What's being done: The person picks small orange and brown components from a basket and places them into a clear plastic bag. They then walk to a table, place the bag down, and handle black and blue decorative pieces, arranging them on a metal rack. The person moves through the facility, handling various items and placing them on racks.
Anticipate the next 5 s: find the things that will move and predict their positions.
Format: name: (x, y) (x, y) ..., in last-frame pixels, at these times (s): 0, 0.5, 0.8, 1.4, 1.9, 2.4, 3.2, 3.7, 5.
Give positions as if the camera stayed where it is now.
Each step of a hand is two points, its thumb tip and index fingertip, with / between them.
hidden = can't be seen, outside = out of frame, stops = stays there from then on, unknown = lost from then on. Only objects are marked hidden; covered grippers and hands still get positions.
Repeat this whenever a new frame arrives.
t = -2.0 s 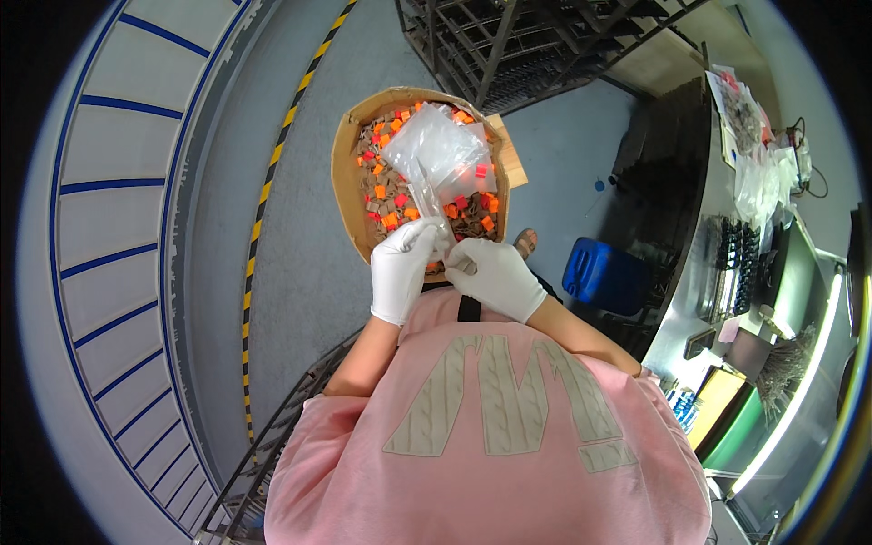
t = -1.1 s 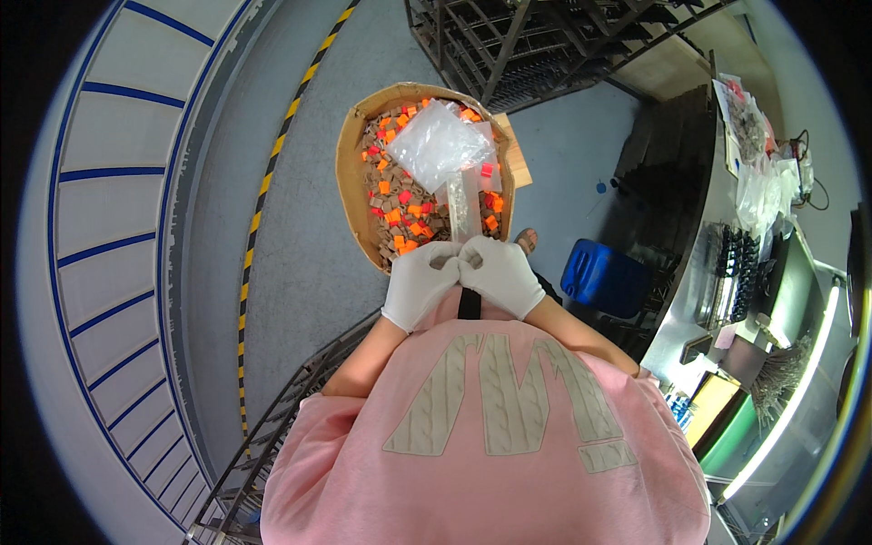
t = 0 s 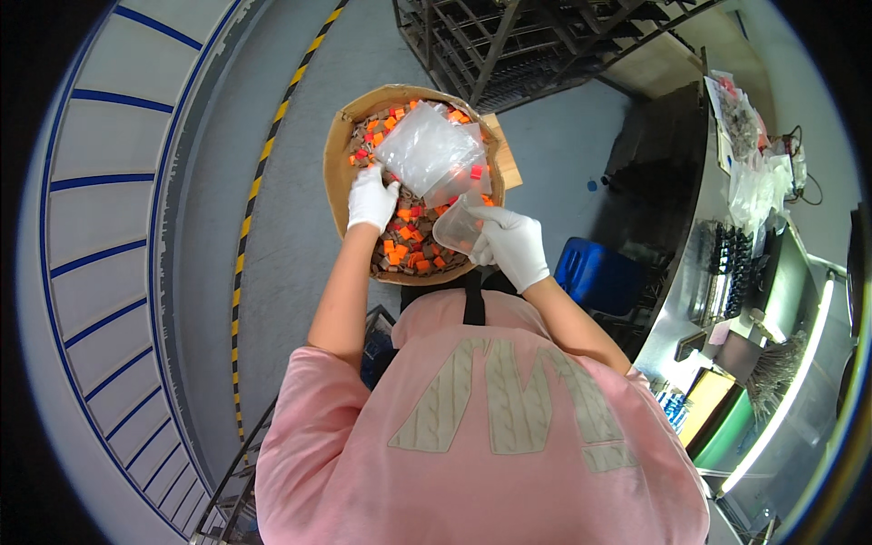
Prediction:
small clear plastic bag: (459, 226) (468, 231) (466, 229) (465, 224) (450, 215) (441, 223) (464, 228) (464, 230) (446, 229)
handful of brown pieces: hidden hidden (386, 214) (383, 216) (394, 211) (410, 223) hidden hidden hidden
handful of brown pieces: hidden hidden hidden hidden hidden hidden hidden (388, 202) (430, 235)
left hand: (404, 185)/(388, 167) (402, 195)/(392, 189) (373, 201)/(395, 195) (371, 202)/(390, 190) (369, 196)/(394, 182) (388, 206)/(417, 204) (396, 208)/(392, 206) (381, 181)/(398, 180) (392, 199)/(443, 201)
right hand: (485, 222)/(468, 212) (495, 232)/(478, 224) (492, 229)/(474, 217) (489, 226)/(474, 214) (470, 217)/(454, 208) (453, 223)/(440, 215) (492, 230)/(474, 213) (491, 232)/(473, 214) (466, 227)/(452, 220)

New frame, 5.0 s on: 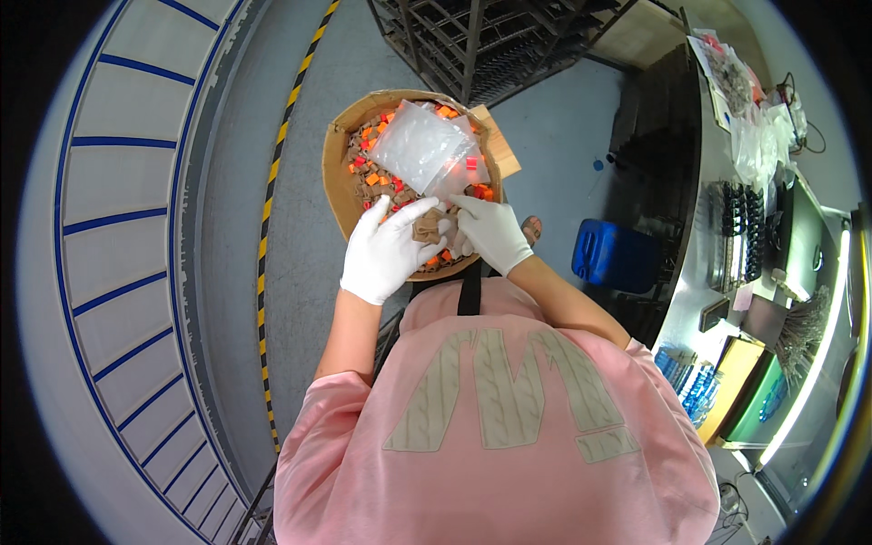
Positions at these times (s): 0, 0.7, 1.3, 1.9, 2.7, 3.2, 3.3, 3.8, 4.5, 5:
small clear plastic bag: (447, 222) (467, 221) (466, 222) (464, 224) (448, 219) (464, 218) (464, 218) (468, 219) (458, 218) (449, 215)
left hand: (386, 198)/(435, 194) (433, 216)/(412, 206) (386, 203)/(400, 190) (390, 210)/(400, 189) (421, 207)/(436, 188) (414, 216)/(396, 202) (415, 214)/(400, 204) (392, 201)/(398, 194) (371, 189)/(400, 186) (381, 202)/(405, 197)
right hand: (465, 218)/(452, 212) (490, 221)/(474, 206) (490, 221)/(473, 205) (488, 221)/(471, 207) (466, 217)/(453, 206) (487, 217)/(469, 203) (486, 218)/(466, 201) (492, 218)/(474, 202) (479, 217)/(463, 204) (469, 218)/(455, 208)

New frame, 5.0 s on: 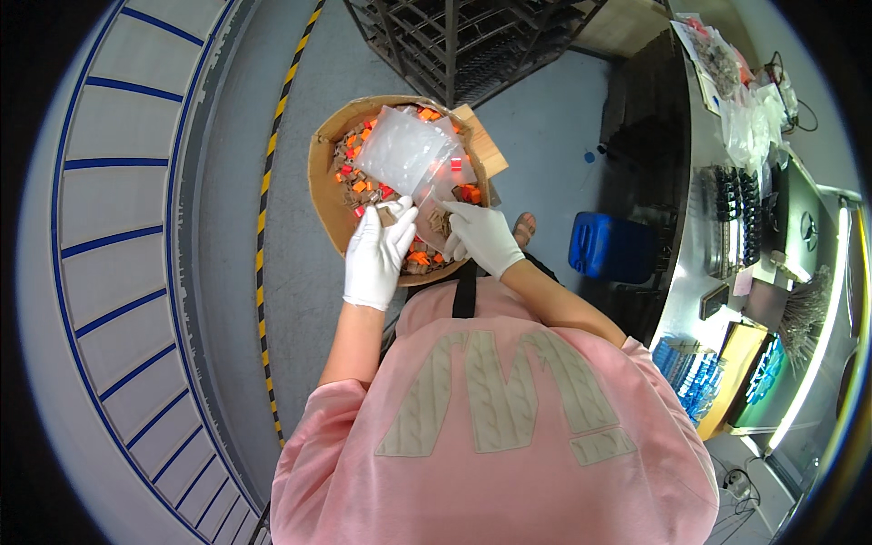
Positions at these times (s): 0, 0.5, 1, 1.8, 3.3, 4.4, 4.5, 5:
small clear plastic bag: (436, 218) (450, 224) (448, 223) (447, 223) (431, 222) (445, 217) (448, 218) (456, 223)
left hand: (366, 210)/(391, 204) (394, 231)/(378, 215) (399, 239)/(387, 216) (354, 206)/(376, 193) (417, 216)/(423, 204) (360, 216)/(362, 210) (371, 222)/(368, 211) (402, 219)/(383, 200)
right hand: (456, 220)/(441, 211) (475, 221)/(457, 209) (471, 223)/(455, 214) (470, 221)/(452, 210) (445, 220)/(439, 207) (471, 214)/(450, 209) (476, 216)/(455, 206) (483, 222)/(463, 211)

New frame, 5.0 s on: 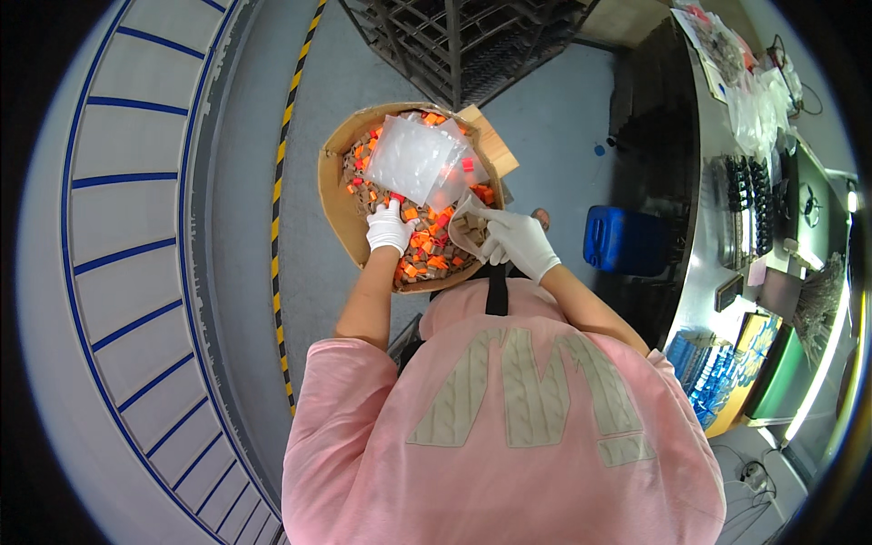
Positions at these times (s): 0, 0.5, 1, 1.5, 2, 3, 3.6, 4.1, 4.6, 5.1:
small clear plastic bag: (469, 226) (462, 227) (459, 225) (453, 223) (445, 225) (461, 227) (458, 225) (455, 225) stops
handful of brown pieces: hidden (392, 219) (383, 229) (388, 240) (424, 228) hidden hidden hidden hidden hidden
handful of brown pieces: hidden hidden hidden hidden hidden hidden (390, 231) (393, 233) (435, 235) hidden
left hand: (415, 223)/(395, 205) (390, 219)/(400, 205) (380, 221)/(391, 195) (385, 222)/(399, 197) (392, 210)/(426, 196) (423, 216)/(410, 203) (374, 219)/(391, 200) (380, 217)/(399, 203) (428, 251)/(442, 214) (406, 245)/(409, 209)
right hand: (495, 225)/(475, 214) (486, 225)/(465, 210) (482, 224)/(463, 212) (475, 221)/(458, 215) (467, 221)/(449, 210) (488, 225)/(469, 213) (482, 224)/(462, 214) (478, 224)/(460, 216) (468, 221)/(451, 214) (469, 224)/(452, 215)

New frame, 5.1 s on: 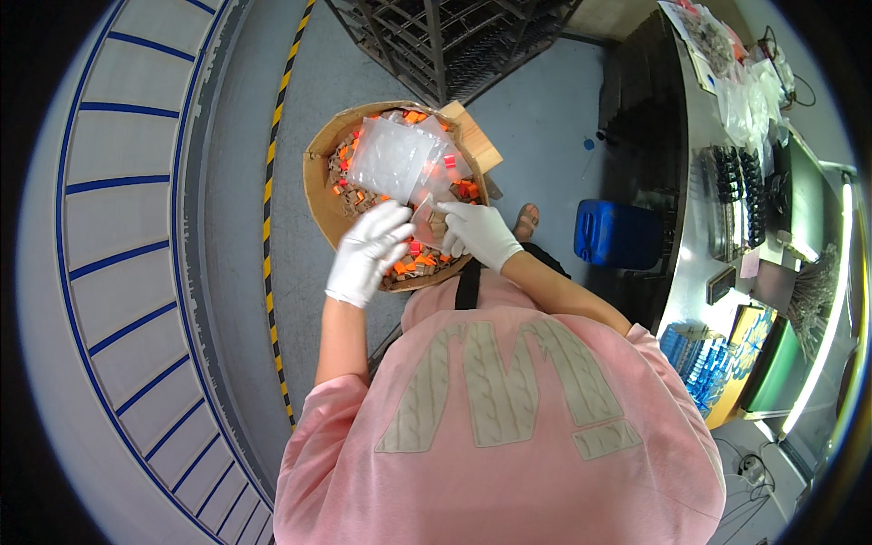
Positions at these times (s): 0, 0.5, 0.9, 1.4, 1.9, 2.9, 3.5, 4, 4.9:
small clear plastic bag: (432, 219) (448, 223) (453, 222) (446, 222) (440, 225) hidden (442, 224) stops
left hand: (388, 242)/(391, 206) (411, 212)/(390, 198) (411, 207)/(391, 202) (396, 211)/(402, 206) (371, 214)/(381, 199) (412, 208)/(398, 198) (384, 218)/(388, 204) (349, 212)/(378, 200) (371, 209)/(385, 199)
right hand: (450, 220)/(434, 211) (474, 219)/(455, 209) (477, 222)/(459, 209) (467, 220)/(452, 209) (463, 219)/(449, 210) unknown

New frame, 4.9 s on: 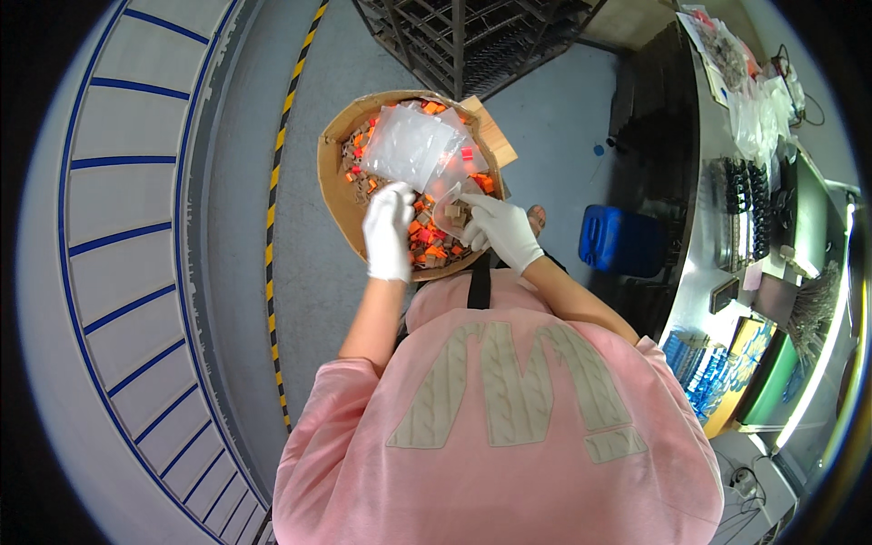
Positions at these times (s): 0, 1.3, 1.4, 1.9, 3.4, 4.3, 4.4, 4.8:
small clear plastic bag: (452, 213) (470, 212) (470, 212) (466, 210) (464, 213) (538, 206) (572, 204) (692, 228)
left hand: (385, 196)/(399, 187) (387, 202)/(400, 192) (383, 202)/(398, 190) (391, 215)/(400, 195) (432, 236)/(440, 198) (526, 215)/(531, 209) (561, 216)/(566, 209) (687, 224)/(697, 214)
right hand: (478, 210)/(462, 199) (495, 209)/(481, 199) (495, 208)/(480, 199) (489, 207)/(476, 197) (484, 207)/(468, 197) (537, 217)/(551, 198) (579, 214)/(582, 213) (701, 240)/(699, 234)

